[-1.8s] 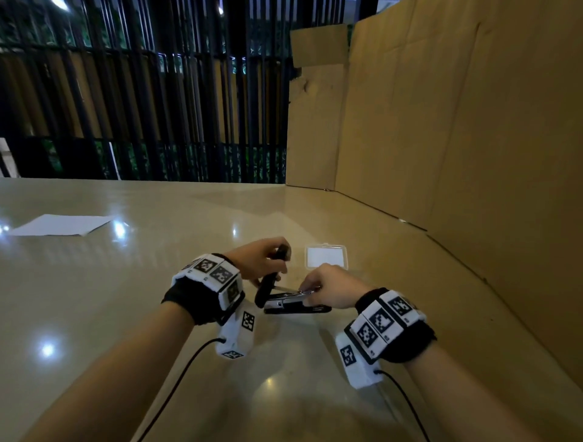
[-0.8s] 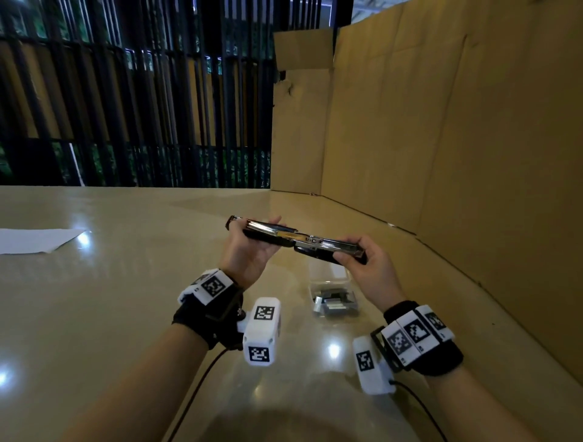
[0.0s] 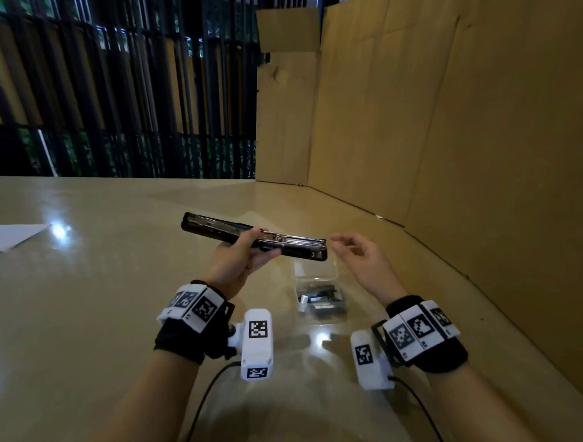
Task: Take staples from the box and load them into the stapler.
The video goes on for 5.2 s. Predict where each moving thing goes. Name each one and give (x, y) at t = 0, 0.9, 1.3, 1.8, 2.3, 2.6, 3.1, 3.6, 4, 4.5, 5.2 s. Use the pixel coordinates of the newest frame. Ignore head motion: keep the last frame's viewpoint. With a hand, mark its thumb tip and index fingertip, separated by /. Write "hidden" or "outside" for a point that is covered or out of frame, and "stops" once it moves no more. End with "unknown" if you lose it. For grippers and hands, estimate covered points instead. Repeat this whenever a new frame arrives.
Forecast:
black stapler: (255, 237) (240, 227) (246, 228) (251, 232) (252, 232) (256, 234) (252, 235) (250, 232) (248, 233) (247, 234) (251, 224)
strip of silver staples: hidden hidden hidden hidden hidden hidden hidden hidden (323, 264) (334, 255) (312, 229)
left hand: (259, 229)/(268, 233) (249, 219)/(256, 221) (254, 222)/(261, 224) (255, 223)/(263, 228) (258, 225)/(266, 228) (261, 227)/(269, 230) (257, 227)/(264, 231) (255, 225)/(262, 229) (254, 226)/(262, 228) (255, 227)/(261, 229) (261, 217)/(273, 219)
right hand: (332, 243)/(326, 237) (317, 299)/(316, 297) (318, 298)/(313, 299) (316, 300)/(314, 296) (317, 297)/(316, 296) (314, 298)/(307, 300) (319, 296)/(309, 299) (319, 289)/(315, 288) (325, 267)/(314, 258) (329, 262)/(323, 254) (314, 234)/(306, 219)

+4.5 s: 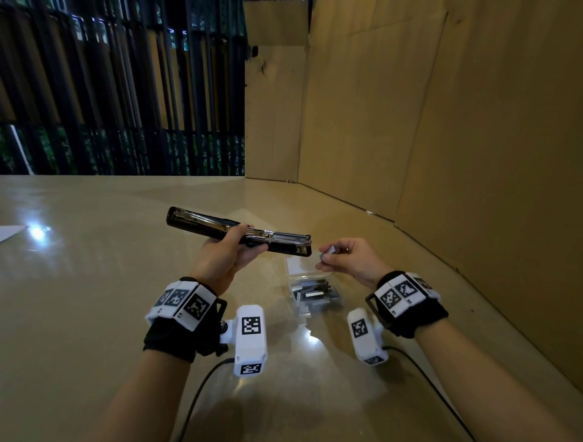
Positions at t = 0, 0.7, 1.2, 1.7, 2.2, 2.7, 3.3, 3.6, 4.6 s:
black stapler: (240, 232) (244, 223) (248, 219) (248, 220) (247, 219) (239, 217) (235, 217) stops
strip of silver staples: (328, 252) (307, 226) (306, 223) (304, 222) (303, 224) (304, 221) hidden hidden hidden
left hand: (247, 225)/(254, 227) (254, 215)/(266, 217) (253, 210)/(268, 211) (253, 210)/(267, 213) (257, 214)/(266, 214) (251, 213)/(259, 214) (241, 209)/(252, 216) stops
right hand: (323, 259)/(317, 251) (309, 231)/(301, 216) (308, 224)/(299, 212) (304, 224)/(298, 213) (300, 226)/(295, 215) (303, 233)/(291, 219) (319, 289)/(315, 290) (317, 298)/(316, 295) (319, 263)/(319, 256)

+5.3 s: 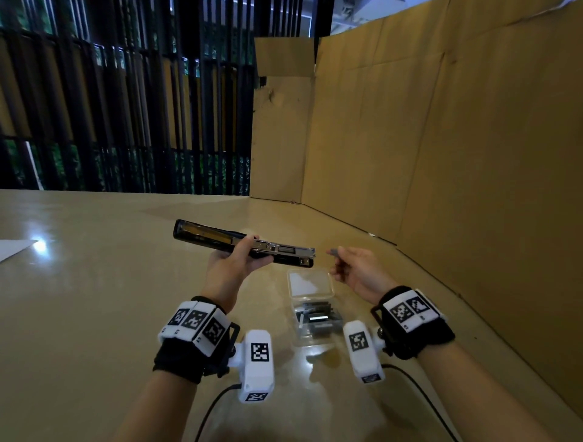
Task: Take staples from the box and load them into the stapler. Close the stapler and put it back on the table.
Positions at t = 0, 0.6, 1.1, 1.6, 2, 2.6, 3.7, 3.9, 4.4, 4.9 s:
black stapler: (245, 244) (252, 243) (252, 243) (250, 242) (250, 244) (250, 242) (255, 251) stops
strip of silver staples: (333, 252) (292, 248) (296, 248) (294, 246) (293, 250) (292, 245) hidden hidden hidden hidden
left hand: (257, 240)/(261, 242) (261, 237)/(270, 241) (260, 235)/(271, 243) (257, 233)/(269, 241) (257, 234)/(267, 242) (253, 231)/(264, 237) (253, 235)/(260, 247) (253, 232)/(263, 245) (252, 220)/(268, 242) (253, 219)/(266, 240)
right hand: (337, 249)/(326, 252) (299, 250)/(288, 236) (303, 248)/(293, 238) (300, 245)/(291, 240) (296, 249)/(289, 242) (306, 239)/(293, 244) (306, 273)/(295, 275) (308, 276)/(297, 277) (283, 295)/(274, 298) (265, 304)/(265, 313)

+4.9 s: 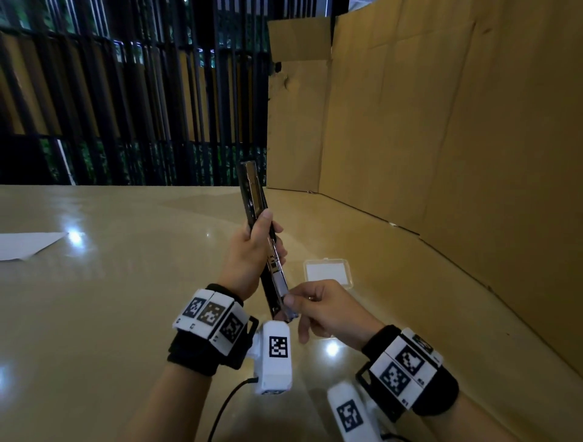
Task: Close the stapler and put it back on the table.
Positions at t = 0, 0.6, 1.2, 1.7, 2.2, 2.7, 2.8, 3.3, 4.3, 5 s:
black stapler: (266, 242) (260, 246) (259, 249) (255, 241) (260, 242) (257, 238) (256, 236) (241, 226) (255, 239) (258, 235)
left hand: (267, 210)/(281, 231) (257, 211)/(274, 234) (253, 211)/(268, 233) (251, 205)/(268, 228) (255, 205)/(273, 227) (249, 202)/(267, 224) (247, 201)/(265, 223) (233, 195)/(252, 214) (243, 203)/(262, 220) (247, 206)/(266, 220)
right hand: (281, 296)/(280, 306) (282, 285)/(277, 295) (291, 279)/(279, 294) (284, 276)/(283, 289) (290, 281)/(284, 287) (303, 279)/(287, 271) (305, 278)/(289, 268) (299, 290)/(291, 282) (306, 285)/(294, 283) (315, 280)/(308, 273)

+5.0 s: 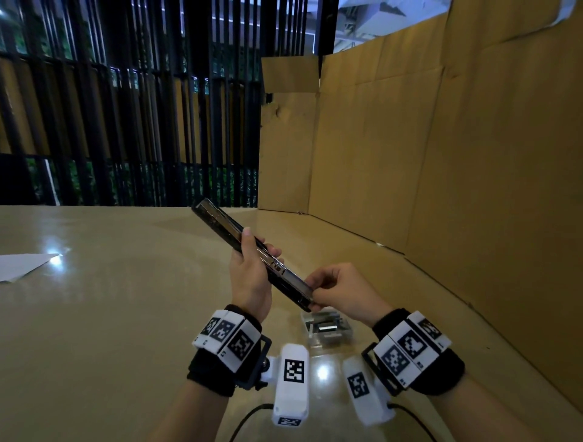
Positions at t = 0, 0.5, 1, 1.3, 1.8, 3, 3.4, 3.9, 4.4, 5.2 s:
black stapler: (255, 254) (251, 257) (277, 261) (295, 262) (303, 258) (303, 259) (305, 263) (302, 279) (295, 304) (290, 320)
left hand: (245, 227)/(263, 240) (229, 235)/(254, 242) (260, 244)/(267, 242) (282, 255)/(283, 248) (293, 264)/(294, 247) (292, 256)/(292, 243) (294, 259)/(293, 245) (292, 292)/(303, 256) (285, 323)/(285, 297) (279, 331)/(276, 315)
right hand: (308, 297)/(302, 290) (303, 280)/(301, 261) (323, 265)/(321, 254) (320, 263)/(320, 250) (326, 252)/(322, 243) (326, 249)/(319, 241) (326, 253)/(317, 246) (307, 267)/(298, 261) (307, 285)/(300, 290) (310, 304)/(305, 308)

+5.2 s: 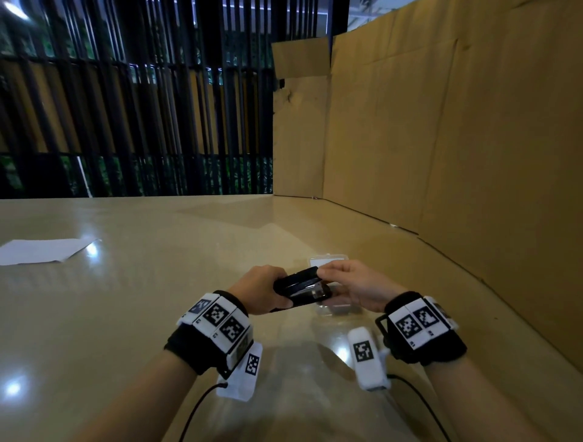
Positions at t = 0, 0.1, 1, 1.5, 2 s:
black stapler: (300, 288) (297, 294) (331, 325) (345, 321) (343, 324)
left hand: (290, 298)/(288, 286) (283, 300)/(284, 286) (325, 334)/(321, 316) (341, 332)/(333, 315) (339, 336)/(336, 313)
right hand: (317, 273)/(313, 277) (312, 280)/(307, 284) (341, 282)/(339, 289) (350, 286)/(349, 292) (348, 286)/(348, 293)

